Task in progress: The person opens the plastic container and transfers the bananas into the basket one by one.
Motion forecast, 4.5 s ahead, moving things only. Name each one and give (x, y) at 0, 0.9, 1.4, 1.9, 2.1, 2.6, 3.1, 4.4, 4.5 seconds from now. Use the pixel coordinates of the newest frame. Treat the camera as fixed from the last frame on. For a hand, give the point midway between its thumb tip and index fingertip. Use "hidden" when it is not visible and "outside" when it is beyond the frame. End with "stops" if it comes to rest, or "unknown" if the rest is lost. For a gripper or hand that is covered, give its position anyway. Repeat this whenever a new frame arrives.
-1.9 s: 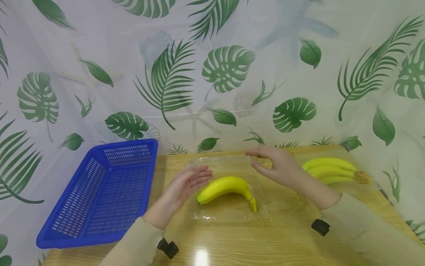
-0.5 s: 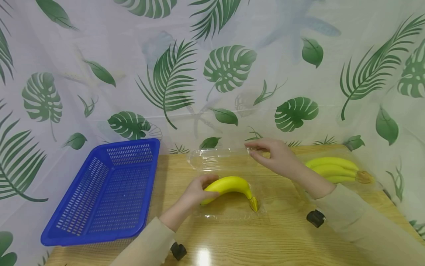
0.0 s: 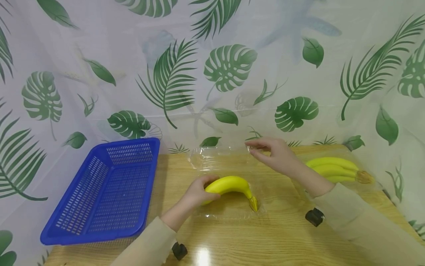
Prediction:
bunch of yellow bananas: (229, 185) (230, 183) (229, 182) (230, 181) (229, 182) (222, 183) (215, 181) (188, 162) (186, 162)
left hand: (226, 182) (225, 180) (223, 179) (224, 176) (223, 176) (217, 177) (210, 175) (186, 158) (183, 157)

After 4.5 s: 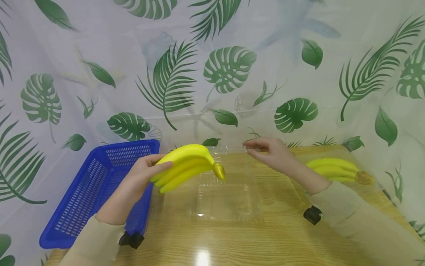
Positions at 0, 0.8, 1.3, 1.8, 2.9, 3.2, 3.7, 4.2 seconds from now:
bunch of yellow bananas: (186, 163) (153, 156) (138, 154) (127, 155) (121, 166) (121, 170) (122, 172) (117, 177)
left hand: (183, 158) (153, 153) (142, 150) (130, 152) (122, 163) (123, 165) stops

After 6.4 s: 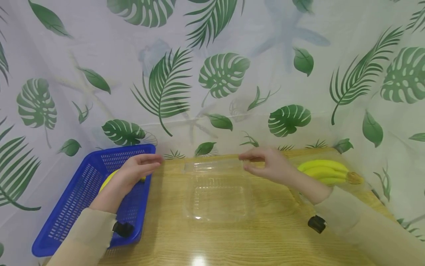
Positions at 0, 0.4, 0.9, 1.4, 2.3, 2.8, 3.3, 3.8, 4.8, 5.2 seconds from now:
clear plastic clamshell container: (218, 191) (221, 191) (219, 184) (216, 178) (214, 178) stops
left hand: (173, 158) (175, 160) (184, 161) (192, 159) (208, 160) (216, 160) (224, 158) (232, 159) (248, 161) (255, 163)
right hand: (245, 160) (248, 167) (248, 174) (243, 172) (245, 171) (255, 168) (266, 167) (277, 165) (302, 162) (314, 160)

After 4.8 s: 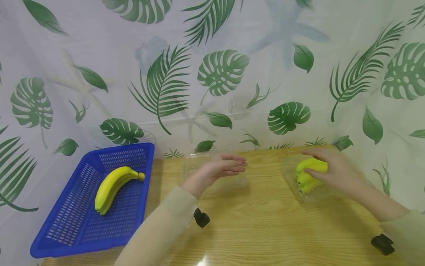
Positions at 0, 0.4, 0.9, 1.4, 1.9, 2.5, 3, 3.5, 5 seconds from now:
clear plastic clamshell container: (319, 180) (319, 180) (319, 180) (319, 180) (319, 180) (319, 180) (319, 180) (324, 176) (307, 189)
bunch of yellow bananas: (313, 172) (313, 172) (313, 172) (313, 172) (313, 172) (313, 172) (313, 172) (321, 170) (305, 182)
left hand: (248, 159) (255, 161) (263, 166) (269, 170) (273, 173) (280, 176) (287, 176) (290, 175) (273, 186)
right hand: (302, 159) (314, 157) (328, 158) (347, 160) (361, 161) (360, 162) (356, 163) (349, 164) (333, 180)

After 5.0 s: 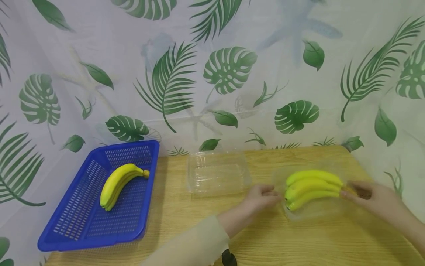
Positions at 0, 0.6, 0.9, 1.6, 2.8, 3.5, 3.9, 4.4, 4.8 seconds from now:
clear plastic clamshell container: (315, 191) (305, 203) (297, 207) (272, 213) (227, 213) (219, 211) stops
bunch of yellow bananas: (314, 185) (305, 195) (296, 200) (271, 207) (230, 206) (221, 205) (218, 205) stops
left hand: (279, 187) (269, 199) (260, 204) (234, 207) (201, 201) (193, 201) (191, 200) stops
right hand: (341, 182) (332, 191) (325, 194) (301, 203) (263, 207) (255, 206) stops

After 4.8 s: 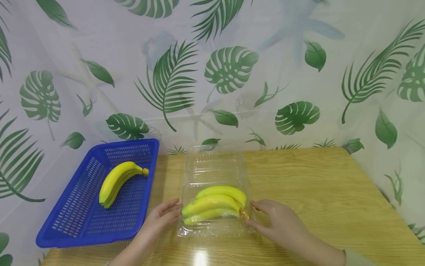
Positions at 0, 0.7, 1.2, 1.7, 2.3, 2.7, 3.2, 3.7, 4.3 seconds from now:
left hand: (189, 199) (187, 207) (186, 220) (189, 225) (193, 227) stops
right hand: (252, 206) (250, 198) (231, 193) (209, 201) (197, 212) (193, 214) (186, 218) stops

